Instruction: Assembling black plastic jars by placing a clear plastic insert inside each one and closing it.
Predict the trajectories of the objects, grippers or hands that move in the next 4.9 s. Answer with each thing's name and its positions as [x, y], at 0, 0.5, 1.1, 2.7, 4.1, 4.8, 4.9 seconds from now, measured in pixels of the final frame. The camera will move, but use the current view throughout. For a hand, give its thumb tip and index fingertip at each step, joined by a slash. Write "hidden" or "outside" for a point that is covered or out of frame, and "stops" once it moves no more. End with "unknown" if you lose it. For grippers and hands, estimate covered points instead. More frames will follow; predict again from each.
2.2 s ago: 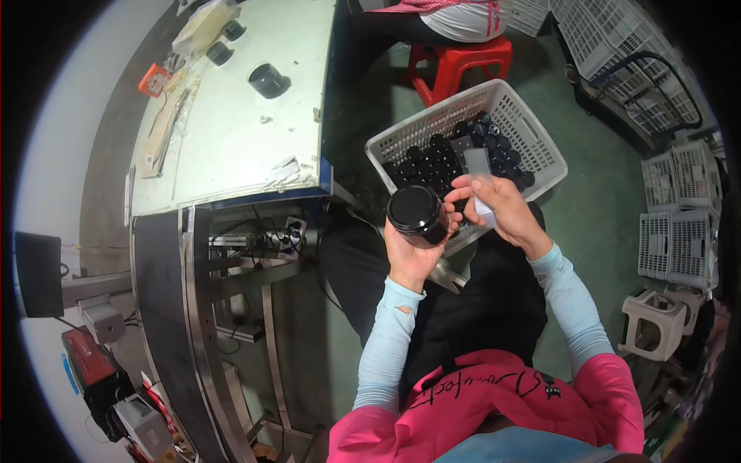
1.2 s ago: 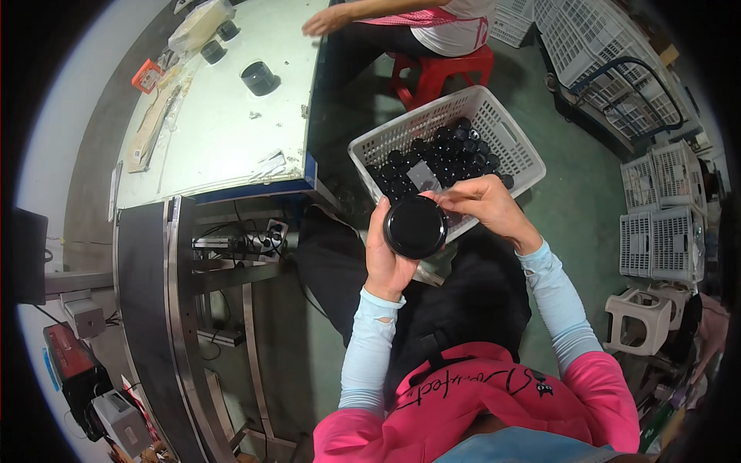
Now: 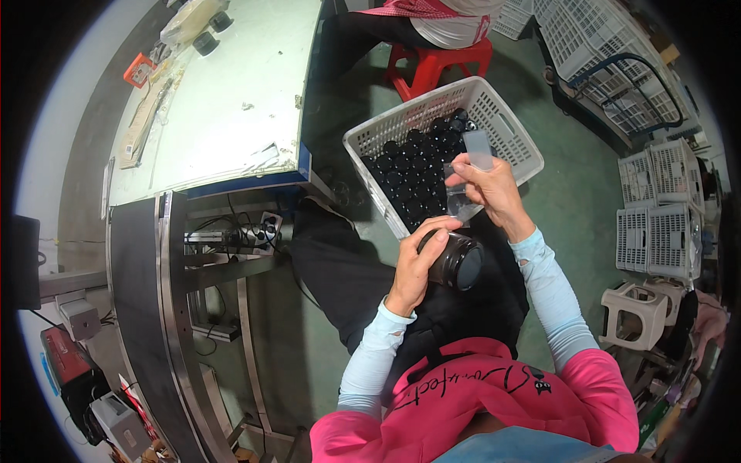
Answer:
black plastic jar: [453, 260] [452, 258] [449, 254] [424, 226] [401, 210] [413, 199] [414, 198]
stack of flat clear plastic sleeves: [478, 154] [480, 160] [475, 168] [473, 174] [478, 158] [455, 170] [456, 169]
clear plastic sleeve: [460, 193] [455, 198] [455, 199] [435, 209] [402, 180] [414, 174] [415, 173]
left hand: [443, 232]/[458, 226] [441, 230]/[456, 224] [433, 226]/[452, 222] [432, 230]/[418, 187] [368, 203]/[400, 183] [368, 194]/[405, 174] [369, 193]/[404, 173]
right hand: [457, 164]/[454, 164] [467, 170]/[458, 175] [468, 174]/[451, 168] [442, 191]/[440, 168] [447, 184]/[446, 158] [430, 191]/[426, 169] [431, 189]/[428, 166]

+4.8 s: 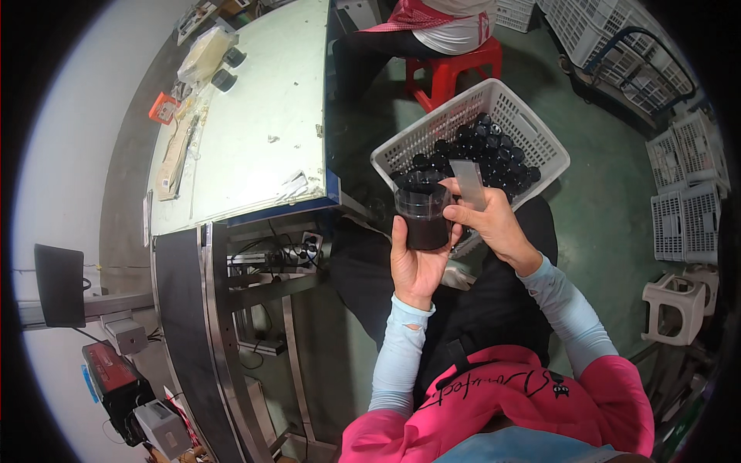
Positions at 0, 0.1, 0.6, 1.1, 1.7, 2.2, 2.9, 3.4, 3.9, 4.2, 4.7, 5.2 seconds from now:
black plastic jar: [425, 221] [426, 220] [415, 208] [418, 202] [315, 147] [276, 113] [275, 101] stops
black plastic jar: hidden hidden hidden hidden hidden hidden [480, 155] [475, 164] [464, 190] [428, 236] [453, 268] [449, 273]
stack of flat clear plastic sleeves: [469, 185] [470, 184] [461, 172] [460, 165] [512, 171] [516, 171] [470, 155] [481, 157] [473, 184] [482, 190] [476, 213] [479, 205]
clear plastic sleeve: [423, 198] [424, 196] [412, 184] [414, 179] [318, 137] [270, 108] [270, 96] stops
left hand: [388, 218]/[422, 193] [389, 217]/[422, 193] [384, 208]/[414, 182] [376, 201]/[412, 177] [330, 157]/[319, 146] [281, 123]/[269, 127] [295, 138]/[277, 134] [295, 144]/[276, 141] [447, 171]/[450, 169] [397, 214]/[432, 208] [426, 237]/[457, 229] [421, 240]/[454, 233]
right hand: [445, 210]/[443, 187] [446, 208]/[443, 184] [440, 192]/[434, 178] [439, 184]/[433, 172] [498, 176]/[487, 180] [504, 178]/[502, 180] [478, 156]/[478, 148] [474, 170]/[484, 156] [470, 205]/[470, 162] [472, 208]/[455, 188] [464, 227]/[457, 234] [466, 237]/[462, 234]

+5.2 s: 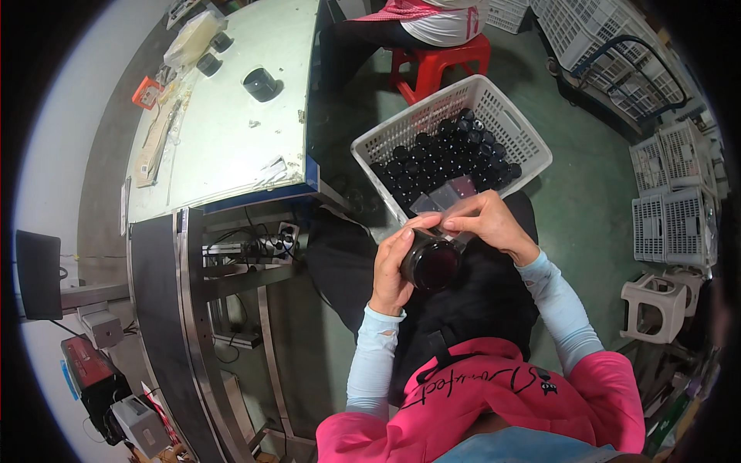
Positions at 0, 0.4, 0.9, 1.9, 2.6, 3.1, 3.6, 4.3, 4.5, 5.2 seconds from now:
black plastic jar: [431, 260] [427, 262] [424, 263] [451, 280] [440, 275] [425, 246] stops
stack of flat clear plastic sleeves: [462, 194] [456, 195] [450, 212] [468, 183] [484, 177] [477, 184] [465, 191] [452, 188] [453, 187] [452, 181]
clear plastic sleeve: [431, 205] [430, 219] [433, 224] [460, 222] [457, 216] [454, 221] [451, 235] [446, 235] [442, 235] [441, 230]
left hand: [403, 226]/[436, 221] [395, 231]/[427, 223] [396, 234]/[426, 223] [448, 259]/[458, 245] [412, 239]/[449, 234] [404, 254]/[420, 221] [411, 260]/[422, 219] [400, 265]/[426, 215] [398, 262]/[425, 213] [405, 265]/[423, 212]
right hand: [448, 225]/[444, 223] [439, 224]/[440, 219] [439, 227]/[433, 223] [455, 193]/[455, 189] [464, 191]/[462, 190] [458, 204]/[452, 203] [448, 216]/[444, 211] [437, 207]/[432, 194] stops

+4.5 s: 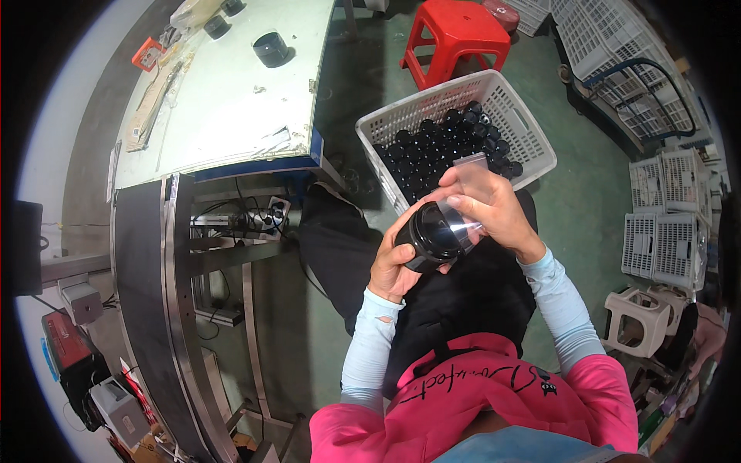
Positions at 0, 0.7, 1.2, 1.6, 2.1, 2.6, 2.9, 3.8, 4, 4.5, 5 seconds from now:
black plastic jar: [431, 236] [431, 237] [432, 237] [432, 237] [423, 228] [423, 222] [421, 212] [411, 194] [408, 178] [395, 158] [269, 102]
stack of flat clear plastic sleeves: [472, 176] [473, 170] [466, 178] [459, 187] [461, 213] [455, 214] [451, 191] [463, 159] [454, 168] [463, 163] [498, 178]
clear plastic sleeve: [455, 225] [454, 220] [454, 221] [449, 220] [434, 209] [427, 206] [421, 192] [417, 174] [414, 153] [396, 141] [269, 93]
left hand: [409, 248]/[437, 199] [416, 251]/[435, 198] [425, 247]/[438, 192] [429, 244]/[436, 196] [421, 232]/[420, 190] [409, 224]/[413, 188] [392, 202]/[417, 188] [398, 208]/[403, 167] [430, 203]/[396, 160] [413, 185]/[385, 146] [287, 107]/[264, 103]
right hand: [454, 196]/[446, 181] [454, 191]/[448, 176] [451, 198]/[457, 190] [457, 196]/[449, 205] [456, 218]/[456, 210] [454, 212]/[457, 206] [450, 196]/[451, 192] [463, 170]/[444, 168] [453, 182]/[433, 171] [453, 175]/[433, 157] [490, 187]/[478, 184]

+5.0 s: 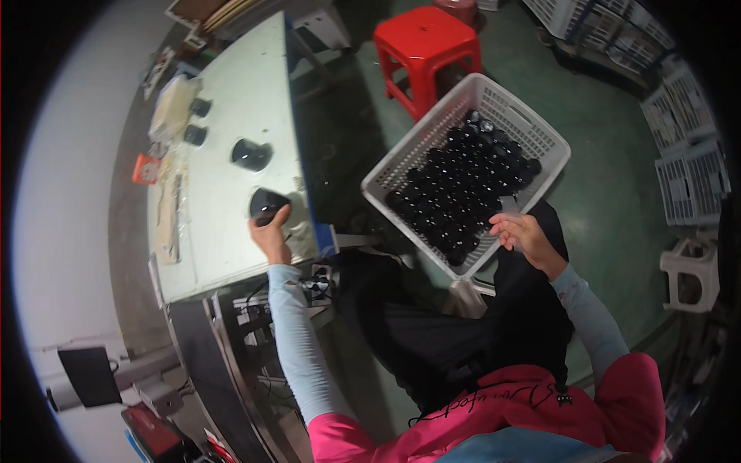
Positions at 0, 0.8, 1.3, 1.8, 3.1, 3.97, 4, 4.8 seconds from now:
black plastic jar: [269, 207] [251, 181] stops
black plastic jar: hidden [479, 191] [478, 185] [468, 191] [447, 303] [449, 298] [447, 298] [475, 316]
stack of flat clear plastic sleeves: [509, 210] [467, 188] [470, 178] [482, 176] [476, 240] [471, 241] [471, 242] [482, 209]
clear plastic sleeve: [265, 199] [244, 178] stops
clear plastic sleeve: hidden hidden hidden hidden hidden [454, 256] [454, 256] [476, 259]
left hand: [286, 206]/[265, 206] [259, 221]/[247, 224] [260, 220]/[248, 221] [297, 210]/[280, 207] [414, 282]/[452, 267] [416, 277]/[450, 262] [414, 277]/[448, 262] [456, 290]/[479, 277]
right hand: [504, 223]/[491, 222] [469, 194]/[475, 187] [466, 192]/[480, 181] [473, 200]/[485, 192] [474, 267]/[466, 257] [461, 260]/[472, 251] [461, 258]/[472, 251] [467, 223]/[466, 220]

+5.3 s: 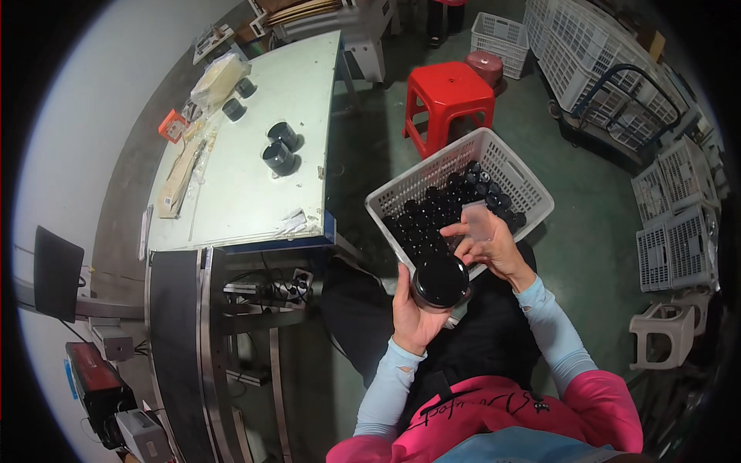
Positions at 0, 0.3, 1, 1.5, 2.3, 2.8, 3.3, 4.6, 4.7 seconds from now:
black plastic jar: [440, 281] [441, 284] [432, 287] [425, 279] [420, 270] [417, 271] [402, 259] [381, 258] [382, 257]
stack of flat clear plastic sleeves: [476, 221] [479, 231] [460, 249] [456, 249] [444, 252] [427, 253] [463, 204] [449, 212] hidden
clear plastic sleeve: [465, 250] [467, 255] [455, 269] [436, 255] [421, 250] [413, 250] [402, 236] [391, 232] [390, 229]
left hand: [398, 263]/[443, 251] [408, 287]/[444, 259] [418, 288]/[426, 266] [418, 283]/[419, 246] [400, 266]/[406, 237] [389, 264]/[402, 242] [366, 256]/[398, 233] [412, 251]/[353, 228] [411, 250]/[353, 230]
right hand: [469, 247]/[463, 217] [469, 269]/[460, 220] [453, 291]/[446, 238] [457, 253]/[451, 247] [439, 261]/[437, 248] [430, 257]/[423, 244] [446, 216]/[439, 204] [438, 216]/[423, 215] unknown

